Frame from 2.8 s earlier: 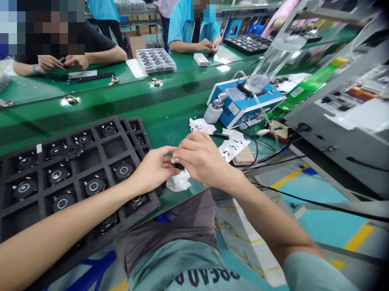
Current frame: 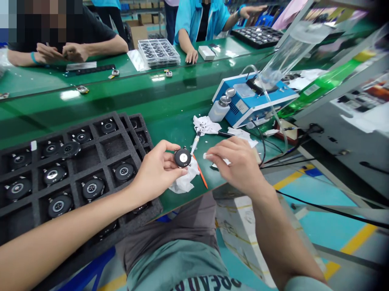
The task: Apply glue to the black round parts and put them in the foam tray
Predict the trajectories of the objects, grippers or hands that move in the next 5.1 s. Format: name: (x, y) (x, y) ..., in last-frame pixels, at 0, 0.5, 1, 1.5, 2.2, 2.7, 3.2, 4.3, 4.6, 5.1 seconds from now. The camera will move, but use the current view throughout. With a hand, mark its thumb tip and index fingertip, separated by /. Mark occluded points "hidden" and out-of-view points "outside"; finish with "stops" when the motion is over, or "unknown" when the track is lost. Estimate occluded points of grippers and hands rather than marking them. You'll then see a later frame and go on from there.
black round part: (182, 158) (181, 157) (184, 157) (182, 163) (181, 166) (183, 159) (188, 167) (16, 229) stops
small white wipe: (206, 156) (189, 165) (183, 167) (175, 164) (178, 158) (207, 140) (192, 136) (203, 167) (217, 181) (242, 163)
left hand: (191, 173)/(180, 153) (192, 173)/(178, 150) (187, 175)/(183, 152) (186, 178)/(181, 157) (189, 178)/(184, 157) (191, 172)/(182, 151) (192, 181)/(186, 159) (5, 263)/outside (59, 188)/(52, 159) (71, 164)/(66, 147)
right hand: (206, 156)/(205, 160) (191, 162)/(189, 167) (196, 152)/(195, 157) (183, 150)/(182, 154) (178, 158)/(179, 164) (207, 147)/(208, 151) (195, 150)/(195, 153) (201, 157)/(203, 158) (214, 164)/(218, 163) (231, 153)/(231, 146)

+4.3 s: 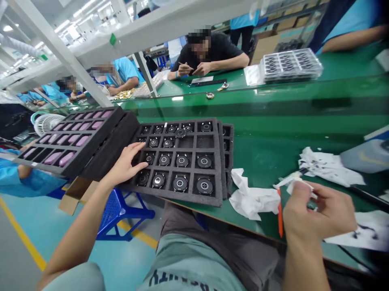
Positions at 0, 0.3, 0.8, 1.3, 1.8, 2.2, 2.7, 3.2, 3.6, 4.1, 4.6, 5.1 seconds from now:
black round part: (182, 132) (182, 132) (179, 127) (180, 113) (281, 155) (277, 154) (275, 155) (281, 158) (276, 173) (273, 176) (267, 175) (266, 171)
small white wipe: (299, 188) (314, 209) (379, 212) (277, 161) hidden hidden hidden (303, 168) hidden hidden hidden hidden
white tissue with black glue stains: (365, 229) (365, 229) (365, 229) (365, 229) (365, 229) (365, 229) outside hidden outside (326, 156) (285, 143) (278, 142)
left hand: (148, 162)/(148, 145) (173, 144)/(175, 127) (182, 134)/(181, 124) (185, 120)/(185, 108) (302, 169)/(290, 146) (288, 165)/(283, 145) (289, 167)/(283, 147) (291, 175)/(292, 151) (279, 189)/(285, 165) (275, 189)/(280, 169) (271, 187)/(277, 174) (271, 183)/(275, 166)
right hand: (297, 185)/(299, 188) (316, 203)/(325, 206) (368, 206)/(379, 202) (268, 153)/(269, 148) outside (372, 234)/(355, 235) (379, 247)/(372, 251) (383, 255)/(375, 254) (336, 187)/(322, 192) (295, 177)/(289, 184) (288, 183)/(287, 193) (288, 185)/(286, 194)

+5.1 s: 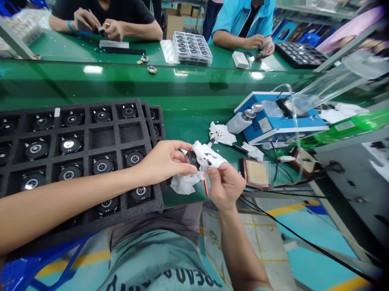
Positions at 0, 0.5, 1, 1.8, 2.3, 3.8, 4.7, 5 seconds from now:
black round part: (193, 159) (189, 157) (193, 155) (196, 155) (192, 158) (197, 150) stops
white tissue with black glue stains: (208, 155) (202, 152) (217, 147) (218, 143) (203, 149) (243, 163) (235, 163) (232, 163)
left hand: (198, 173)/(198, 152) (200, 171)/(196, 156) (199, 171)/(195, 148) (204, 174)/(197, 148) (200, 175)/(197, 151) (206, 165)/(197, 142) (206, 161)/(196, 140) (205, 162)/(196, 140)
right hand: (208, 168)/(208, 175) (205, 165)/(203, 172) (232, 144)/(228, 151) (227, 147)/(221, 157) (209, 156)/(205, 164) (232, 169)/(224, 169) (268, 169)/(264, 174) (255, 160)/(252, 163)

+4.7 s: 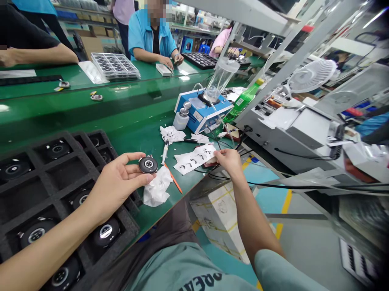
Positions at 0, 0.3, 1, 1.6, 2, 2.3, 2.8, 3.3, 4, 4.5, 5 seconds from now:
black round part: (148, 165) (149, 165) (148, 164) (148, 164) (150, 165) (151, 168) (147, 178) (144, 159) (129, 151) (125, 152) (139, 158)
small white wipe: hidden hidden hidden hidden hidden hidden hidden hidden (143, 167) (146, 154) (181, 112)
white tissue with black glue stains: (194, 158) (191, 161) (186, 164) (196, 159) (204, 159) (174, 162) (127, 174) (192, 174) (191, 152) (198, 165) (198, 165)
left hand: (159, 173)/(147, 156) (159, 174)/(148, 156) (159, 175)/(148, 156) (159, 175)/(147, 155) (160, 177)/(149, 156) (160, 181)/(150, 159) (161, 188)/(154, 169) (152, 172)/(142, 153) (138, 160)/(123, 144) (138, 159)/(121, 144) (149, 172)/(137, 151)
right hand: (216, 153)/(216, 157) (203, 151)/(204, 154) (201, 161)/(202, 162) (208, 154)/(208, 155) (209, 153)/(209, 155) (187, 154)/(187, 154) (157, 177)/(153, 181) (204, 154)/(206, 154) (188, 149)/(181, 148) (153, 148)/(156, 150) (184, 112)/(184, 112)

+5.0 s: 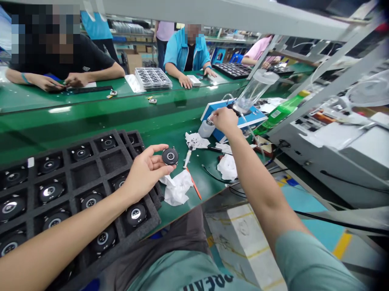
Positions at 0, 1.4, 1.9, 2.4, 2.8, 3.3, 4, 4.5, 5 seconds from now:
black round part: (170, 156) (176, 169) (175, 165) (176, 168) (174, 175) (176, 170) (176, 163) (176, 167) (172, 166)
small white wipe: (211, 119) (180, 161) (187, 158) (178, 159) (174, 169) (183, 162) (186, 168) (184, 165) (167, 171)
left hand: (178, 168)/(168, 149) (180, 183)/(177, 164) (180, 179)/(174, 159) (179, 182)/(177, 163) (180, 185)/(179, 165) (181, 184)/(178, 163) (181, 177)/(174, 157) (182, 180)/(176, 160) (180, 182)/(175, 162)
right hand: (213, 119)/(212, 118) (177, 161)/(174, 165) (190, 158)/(189, 159) (175, 162)/(171, 166) (175, 165)/(172, 168) (182, 162)/(180, 165) (184, 168)/(184, 171) (179, 167)/(178, 170) (176, 171)/(176, 174)

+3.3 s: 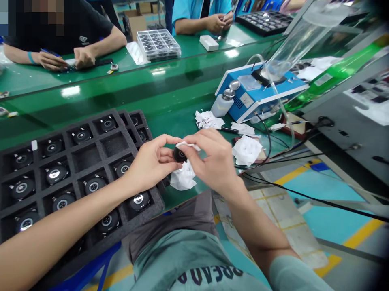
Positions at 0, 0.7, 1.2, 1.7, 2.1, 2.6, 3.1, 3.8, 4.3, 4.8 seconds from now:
black round part: (180, 154) (179, 146) (180, 150) (175, 149) (175, 147) (176, 150) (174, 156) (180, 148) stops
small white wipe: (184, 145) (190, 156) (190, 150) (178, 155) (179, 153) (178, 139) (180, 154) (191, 156) (190, 146) (199, 149)
left hand: (185, 169)/(182, 146) (185, 162)/(177, 138) (186, 165)/(180, 142) (184, 167)/(179, 145) (184, 166)/(178, 143) (184, 166)/(179, 146) (184, 165)/(178, 145) (189, 166)/(178, 142) (186, 168)/(179, 147) (187, 167)/(179, 145)
right hand: (186, 144)/(184, 148) (189, 151)/(189, 154) (183, 150)/(182, 153) (180, 155)/(179, 158) (179, 154)/(180, 157) (175, 143)/(177, 146) (174, 150)/(174, 153) (191, 155)/(192, 159) (188, 145)/(187, 150) (200, 150)/(199, 154)

